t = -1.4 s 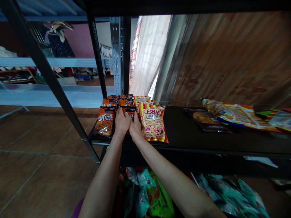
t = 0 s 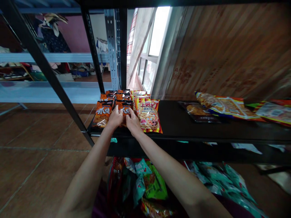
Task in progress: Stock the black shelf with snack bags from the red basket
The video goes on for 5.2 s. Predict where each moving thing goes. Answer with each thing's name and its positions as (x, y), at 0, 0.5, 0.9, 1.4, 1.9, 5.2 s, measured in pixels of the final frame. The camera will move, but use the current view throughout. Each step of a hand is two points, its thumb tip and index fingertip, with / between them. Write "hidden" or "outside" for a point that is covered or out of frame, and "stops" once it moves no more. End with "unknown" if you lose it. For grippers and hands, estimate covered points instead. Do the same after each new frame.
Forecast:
left hand: (122, 109)/(119, 105) (121, 109)/(118, 106) (122, 109)/(118, 106) (137, 121)/(136, 114) (142, 126)/(138, 116) unknown
right hand: (128, 115)/(128, 107) (126, 116)/(127, 108) (127, 117)/(127, 108) (157, 114)/(163, 105) (153, 117)/(157, 111) (156, 103)/(151, 103)

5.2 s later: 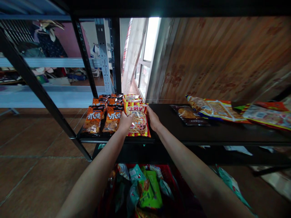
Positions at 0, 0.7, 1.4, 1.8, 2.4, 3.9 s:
right hand: (147, 106)/(143, 107) (143, 105)/(139, 107) (144, 105)/(141, 107) (147, 109)/(144, 109) (146, 114)/(144, 114) (131, 113)/(130, 106)

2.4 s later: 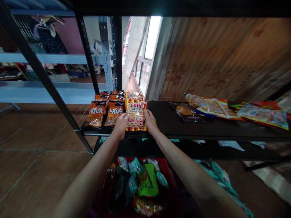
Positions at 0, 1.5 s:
left hand: (129, 115)/(132, 113) (136, 127)/(134, 115)
right hand: (145, 110)/(144, 110) (132, 109)/(131, 102)

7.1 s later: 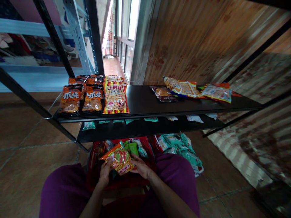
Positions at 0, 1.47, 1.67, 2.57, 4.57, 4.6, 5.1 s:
orange and yellow snack bag: (119, 159) (129, 162) (129, 162) (132, 164) (136, 154) (136, 154) (134, 158)
lime green snack bag: (131, 149) hidden hidden hidden (123, 156) (123, 156) (115, 161)
left hand: (112, 157)/(113, 158) (125, 171)/(120, 160) (125, 170)/(123, 165) (128, 173)/(128, 171) (118, 170)/(116, 161) (118, 169)/(116, 161) (105, 165)/(108, 163)
right hand: (131, 161)/(131, 155) (132, 158)/(131, 160) (133, 156)/(133, 159) (133, 165)/(132, 162) (141, 159)/(140, 153) (140, 159)/(140, 153) (137, 161)/(136, 156)

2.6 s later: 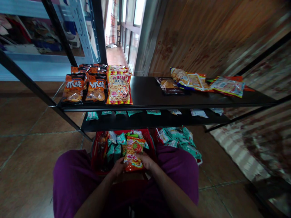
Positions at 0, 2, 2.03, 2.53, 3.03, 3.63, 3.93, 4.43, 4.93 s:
orange and yellow snack bag: (134, 154) (138, 145) (138, 145) (135, 149) (133, 146) (127, 149) (124, 148) stops
lime green snack bag: hidden (126, 146) (126, 146) (118, 150) (121, 154) (133, 150) stops
left hand: (130, 162)/(129, 160) (120, 158)/(118, 150) (120, 158)/(118, 150) (108, 153)/(111, 151) (110, 151)/(111, 150) (126, 154)/(127, 151) (123, 152)/(125, 150) (122, 151)/(122, 149) (122, 153)/(122, 150)
right hand: (134, 154)/(134, 152) (142, 150)/(142, 145) (142, 150)/(142, 145) (139, 151)/(138, 147) (135, 149)/(135, 145) (133, 153)/(133, 150) (134, 156)/(136, 152) (133, 157)/(135, 153) (133, 153)/(133, 157)

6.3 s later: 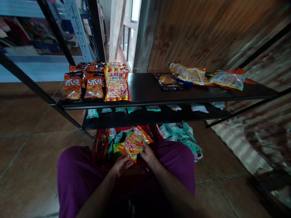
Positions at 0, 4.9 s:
orange and yellow snack bag: (135, 144) (125, 156)
right hand: (142, 140)/(140, 140) (128, 158)/(128, 158)

